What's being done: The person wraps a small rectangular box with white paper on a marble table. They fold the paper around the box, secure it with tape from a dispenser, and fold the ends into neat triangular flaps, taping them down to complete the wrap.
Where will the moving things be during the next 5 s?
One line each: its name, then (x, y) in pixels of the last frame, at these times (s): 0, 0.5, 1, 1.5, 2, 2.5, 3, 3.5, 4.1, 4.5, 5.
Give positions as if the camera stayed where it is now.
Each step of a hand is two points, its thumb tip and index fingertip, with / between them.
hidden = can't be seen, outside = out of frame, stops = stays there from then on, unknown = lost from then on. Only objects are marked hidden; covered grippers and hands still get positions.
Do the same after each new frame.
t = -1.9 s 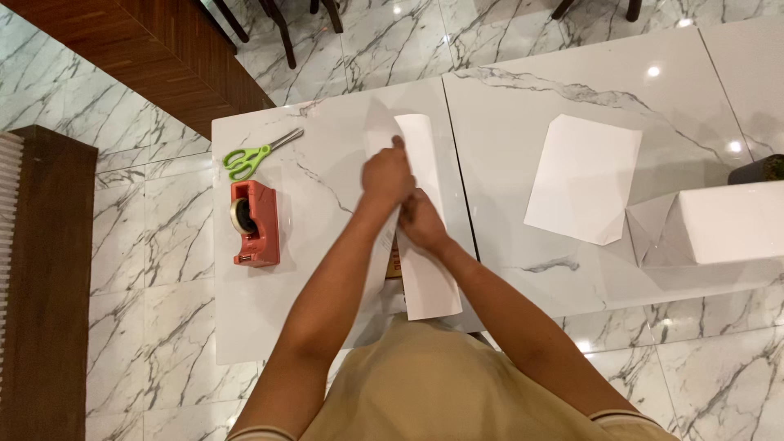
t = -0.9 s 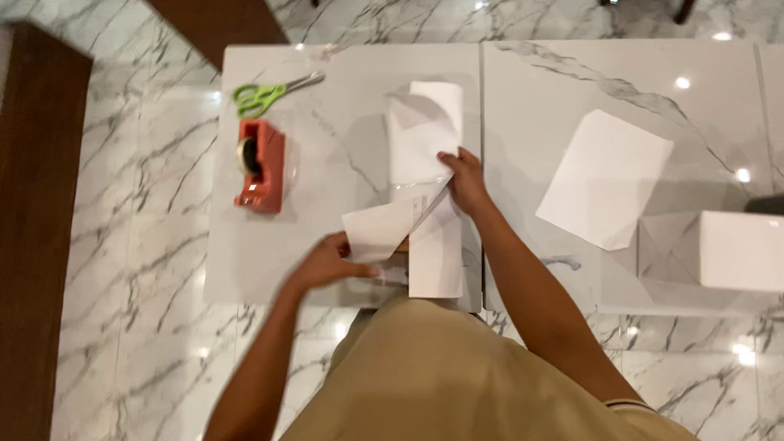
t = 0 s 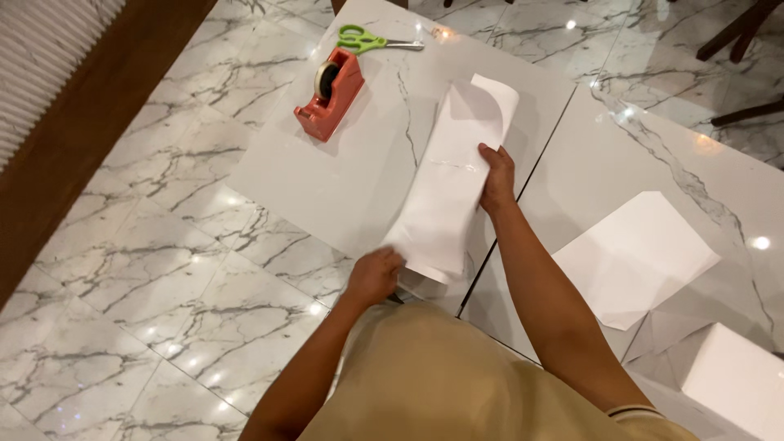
box wrapped in white paper: (456, 179) (449, 155) (459, 183) (439, 189) (443, 197) (438, 203) (435, 196) (434, 198) (436, 212) (427, 216) (415, 220)
left hand: (391, 271)/(395, 267) (354, 122)/(338, 129) (443, 181)/(429, 149) (452, 209)/(447, 162) (426, 231)/(446, 204) (357, 163)/(357, 153) (355, 159)/(353, 151) (336, 144)/(343, 152) (425, 256)/(442, 224) (420, 257)/(434, 216) (425, 211)/(433, 160)
right hand: (480, 146)/(477, 143) (491, 156)/(481, 155) (498, 165)/(516, 166) (457, 161)/(479, 152) (446, 150)/(458, 161) (434, 150)/(450, 161) (431, 149)/(445, 161) (426, 156)/(442, 166) (428, 166)/(444, 179) (428, 198)/(450, 206) (428, 190)/(440, 207)

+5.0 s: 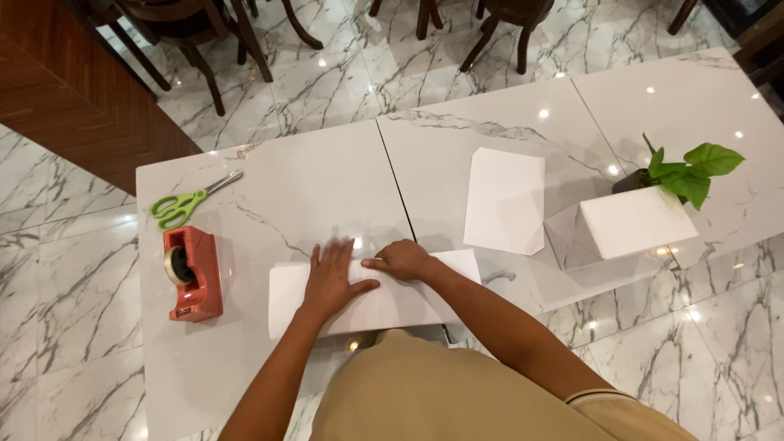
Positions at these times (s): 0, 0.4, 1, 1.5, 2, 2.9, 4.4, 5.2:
box wrapped in white paper: (375, 294) (380, 291) (374, 263) (364, 247) (355, 235) (371, 238) stops
left hand: (378, 282)/(352, 241) (382, 282)/(360, 262) (367, 250)/(343, 249) (327, 250)/(329, 255) (327, 251)/(329, 256) (342, 254)/(338, 264) (357, 248)/(341, 256) (356, 252)/(346, 263)
right hand: (364, 263)/(379, 266) (392, 260)/(409, 257) (459, 275)/(455, 263) (362, 259)/(354, 230) (327, 234)/(326, 201) (319, 172)/(316, 134) (397, 287)/(400, 297) (375, 236)/(385, 204)

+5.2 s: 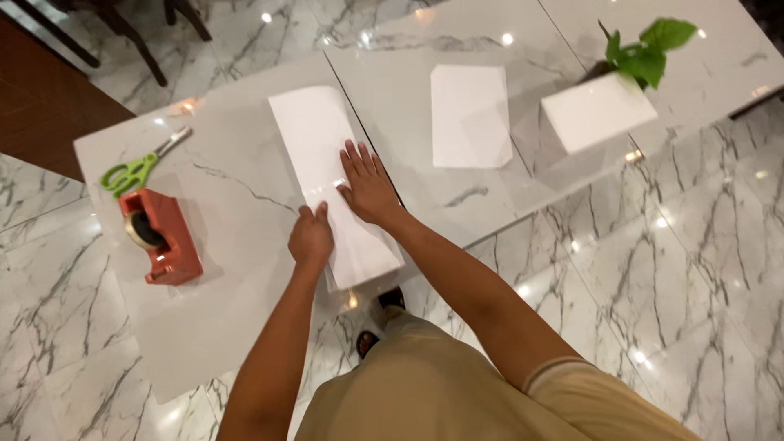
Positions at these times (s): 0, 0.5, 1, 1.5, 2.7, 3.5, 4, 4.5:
box wrapped in white paper: (334, 186) (343, 187) (342, 180) (337, 182) (334, 174) stops
left hand: (323, 205)/(314, 220) (324, 209)/(321, 216) (344, 258)/(338, 265) (293, 308)/(303, 298) (162, 221)/(187, 238) (176, 254)/(185, 251) (173, 253)/(193, 257) (180, 252)/(195, 255)
right hand: (340, 187)/(346, 151) (337, 192)/(338, 159) (328, 192)/(323, 162) (323, 192)/(322, 162) (319, 187)/(318, 158) (315, 183)/(313, 153) (313, 184)/(312, 153) (314, 190)/(316, 154)

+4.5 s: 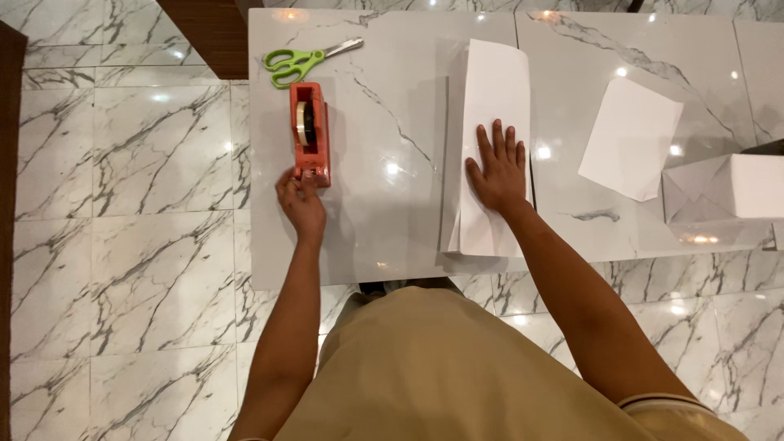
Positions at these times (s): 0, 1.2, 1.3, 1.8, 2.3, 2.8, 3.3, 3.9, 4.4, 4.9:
left hand: (307, 170)/(314, 178) (444, 171)/(440, 158) (449, 165)/(440, 155) (449, 162)/(435, 166) (450, 160)/(436, 167) (452, 163)/(439, 170) (455, 156)/(439, 165) (452, 160)/(437, 172) (453, 166)/(440, 187) (447, 199)/(433, 208)
right hand: (468, 159)/(481, 125) (458, 204)/(458, 137) (458, 207)/(458, 137) (454, 214)/(455, 140) stops

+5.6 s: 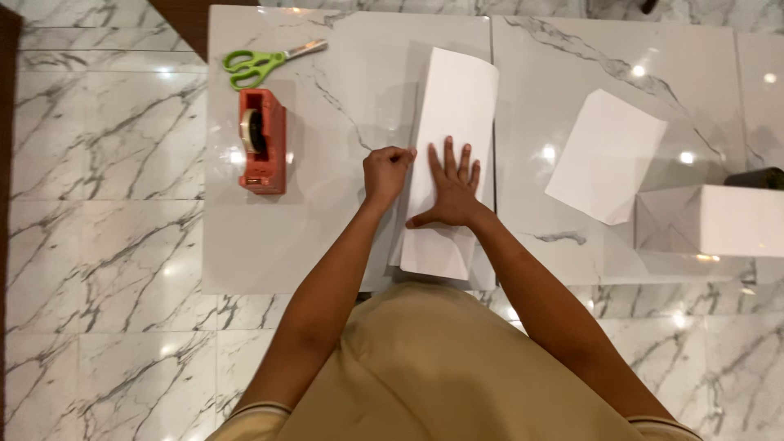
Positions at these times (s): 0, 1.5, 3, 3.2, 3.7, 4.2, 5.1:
box wrapped in white paper: (448, 163) (456, 193) (461, 201) (463, 199) (459, 205) (455, 194) (456, 194)
left hand: (412, 151)/(409, 160) (401, 208)/(401, 206) (414, 179)/(415, 170) (285, 167)/(285, 161) (263, 151)/(269, 157) (262, 183)/(272, 187) (263, 183)/(268, 193)
right hand: (409, 232)/(430, 147) (426, 201)/(416, 164) (435, 159)/(439, 125) (437, 161)/(435, 130) (432, 161)/(431, 131) stops

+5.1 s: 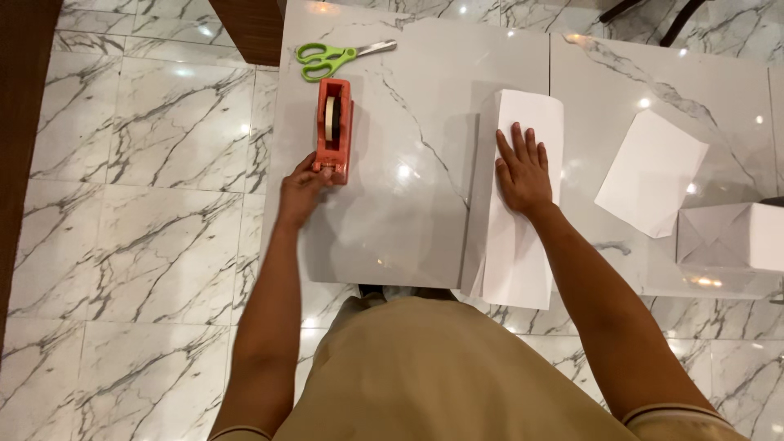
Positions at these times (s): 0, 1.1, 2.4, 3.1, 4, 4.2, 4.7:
left hand: (327, 173)/(327, 184) (480, 148)/(467, 129) (480, 151)/(466, 140) (486, 153)/(478, 161) (474, 176)/(470, 177) (487, 160)/(483, 164) (470, 162)/(467, 163)

